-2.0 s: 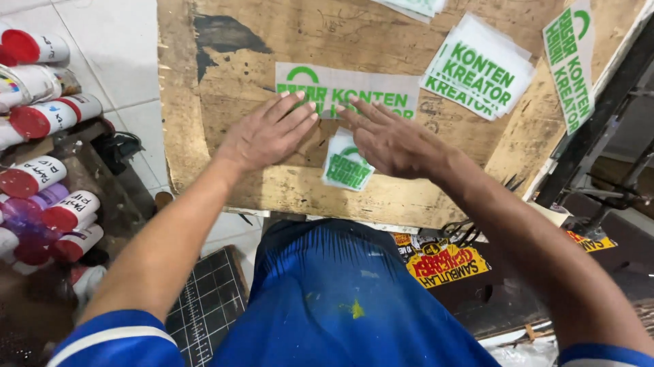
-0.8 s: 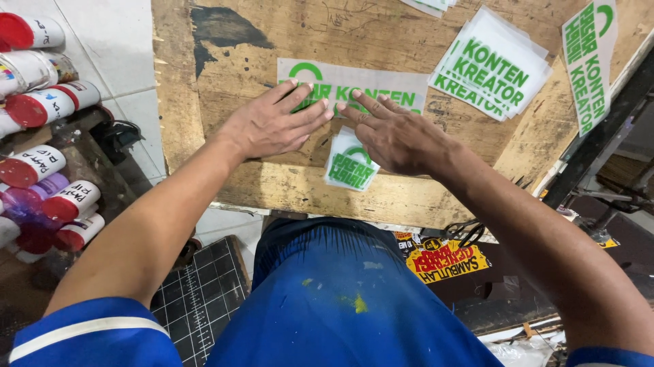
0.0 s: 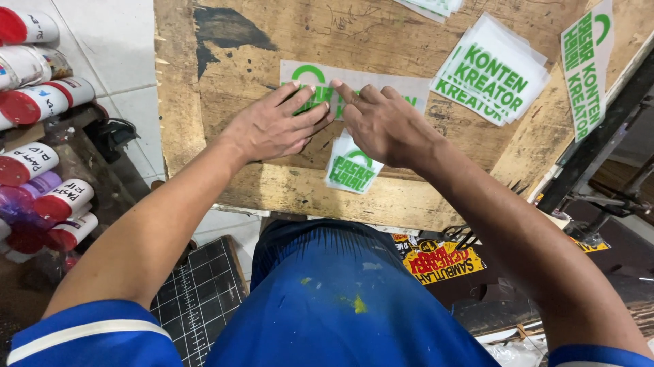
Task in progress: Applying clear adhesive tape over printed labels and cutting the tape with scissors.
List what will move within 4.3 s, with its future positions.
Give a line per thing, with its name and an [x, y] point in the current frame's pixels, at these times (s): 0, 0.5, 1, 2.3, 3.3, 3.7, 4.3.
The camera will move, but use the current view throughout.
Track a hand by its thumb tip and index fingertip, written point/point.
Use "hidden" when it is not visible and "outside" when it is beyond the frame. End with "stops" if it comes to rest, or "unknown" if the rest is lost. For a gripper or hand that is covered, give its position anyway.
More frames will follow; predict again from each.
left hand: [308, 139]/[309, 122] [306, 141]/[304, 122] [307, 140]/[328, 112] stops
right hand: [351, 129]/[363, 122] [349, 132]/[360, 124] [366, 93]/[365, 99] [347, 127]/[347, 81] [348, 127]/[348, 81] [350, 128]/[348, 85] [358, 124]/[352, 101]

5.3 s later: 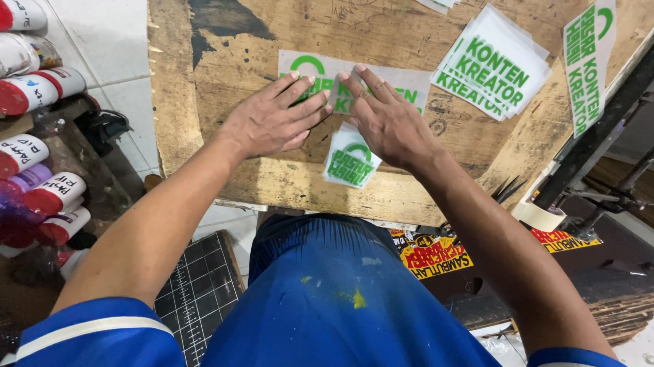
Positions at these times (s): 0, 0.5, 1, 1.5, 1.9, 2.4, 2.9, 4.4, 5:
small strip of tape: hidden hidden hidden hidden [342, 89] [334, 90] [332, 91] [329, 90] [332, 86]
right hand: [348, 120]/[352, 102] [345, 117]/[351, 100] [345, 117]/[356, 112] [358, 94]/[361, 96] [351, 76]/[358, 82] [337, 79]/[347, 87] [338, 81]/[346, 87] [328, 70]/[351, 57] [330, 96]/[350, 59]

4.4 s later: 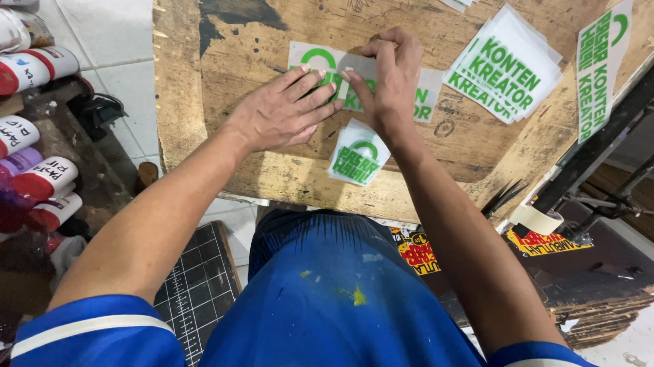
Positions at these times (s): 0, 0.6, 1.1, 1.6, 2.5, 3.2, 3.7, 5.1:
Pasar Halal logo label: [316, 68] [316, 70] [318, 76] [319, 77] outside outside stops
Konten Kreator text label: [391, 89] [393, 90] [396, 86] [395, 86] outside outside stops
small strip of tape: [344, 88] [346, 83] [348, 84] [349, 82] outside outside stops
Pasar Halal logo label: [359, 158] [359, 158] [359, 158] [359, 158] [359, 158] [359, 158] [359, 158] [305, 55]
Konten Kreator text label: [508, 65] [508, 65] [508, 65] [508, 65] [508, 65] [508, 65] [511, 76] [411, 75]
left hand: [315, 131]/[341, 102] [315, 131]/[341, 100] [316, 115]/[329, 99] [276, 91]/[251, 47] [261, 80]/[243, 41] [271, 104]/[261, 89] [349, 205]/[346, 190] [296, 62]/[295, 40]
right hand: [344, 67]/[368, 54] [342, 93]/[365, 55] [387, 89]/[396, 59] [404, 104]/[423, 64] outside [531, 107]/[556, 86] [528, 98]/[545, 91] [434, 95]/[448, 76]

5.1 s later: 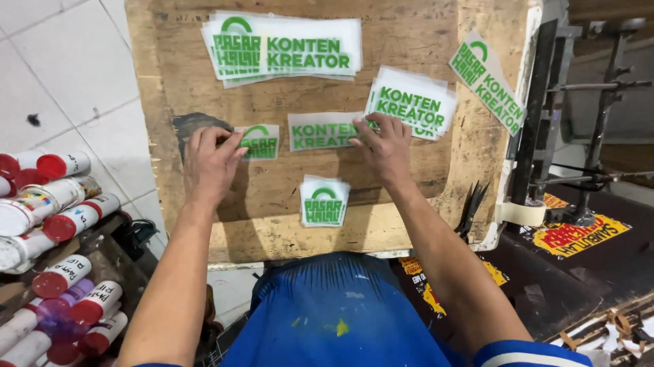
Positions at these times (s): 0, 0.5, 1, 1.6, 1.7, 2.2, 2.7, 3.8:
left hand: [244, 148]/[241, 135] [273, 179]/[268, 151] [279, 178]/[271, 148] stops
right hand: [351, 138]/[357, 123] [328, 179]/[326, 149] [325, 183]/[323, 152] stops

